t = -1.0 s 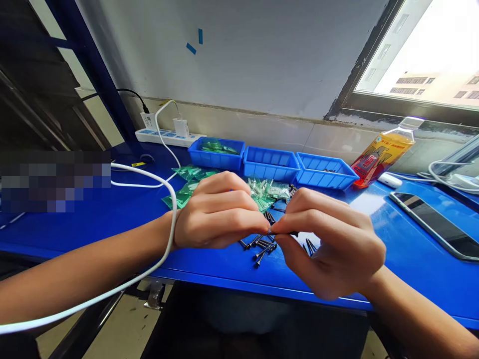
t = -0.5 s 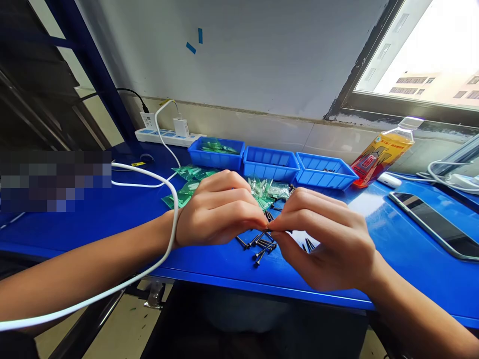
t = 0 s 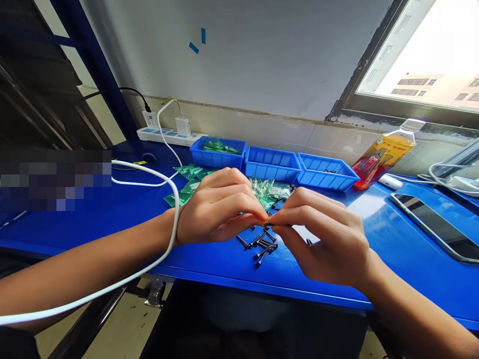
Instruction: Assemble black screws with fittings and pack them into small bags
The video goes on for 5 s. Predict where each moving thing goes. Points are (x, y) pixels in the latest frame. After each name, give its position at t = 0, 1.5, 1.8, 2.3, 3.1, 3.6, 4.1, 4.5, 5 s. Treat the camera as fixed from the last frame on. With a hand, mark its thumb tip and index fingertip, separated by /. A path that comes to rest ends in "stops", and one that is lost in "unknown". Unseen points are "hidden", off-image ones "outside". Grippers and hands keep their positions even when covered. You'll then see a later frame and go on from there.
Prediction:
black screw with small fitting: (271, 224) (269, 204) (269, 203) (265, 204) (266, 207) (264, 209) (262, 210) (262, 209) (265, 207)
left hand: (267, 220)/(264, 221) (264, 203)/(264, 206) (263, 199)/(261, 201) (259, 200)/(258, 205) (262, 204)/(262, 206) (260, 205)/(260, 210) (258, 206)/(258, 210) (256, 205)/(259, 209) (261, 204)/(261, 208)
right hand: (277, 225)/(267, 232) (273, 203)/(262, 207) (276, 205)/(260, 206) (272, 207)/(260, 211) (272, 208)/(260, 214) stops

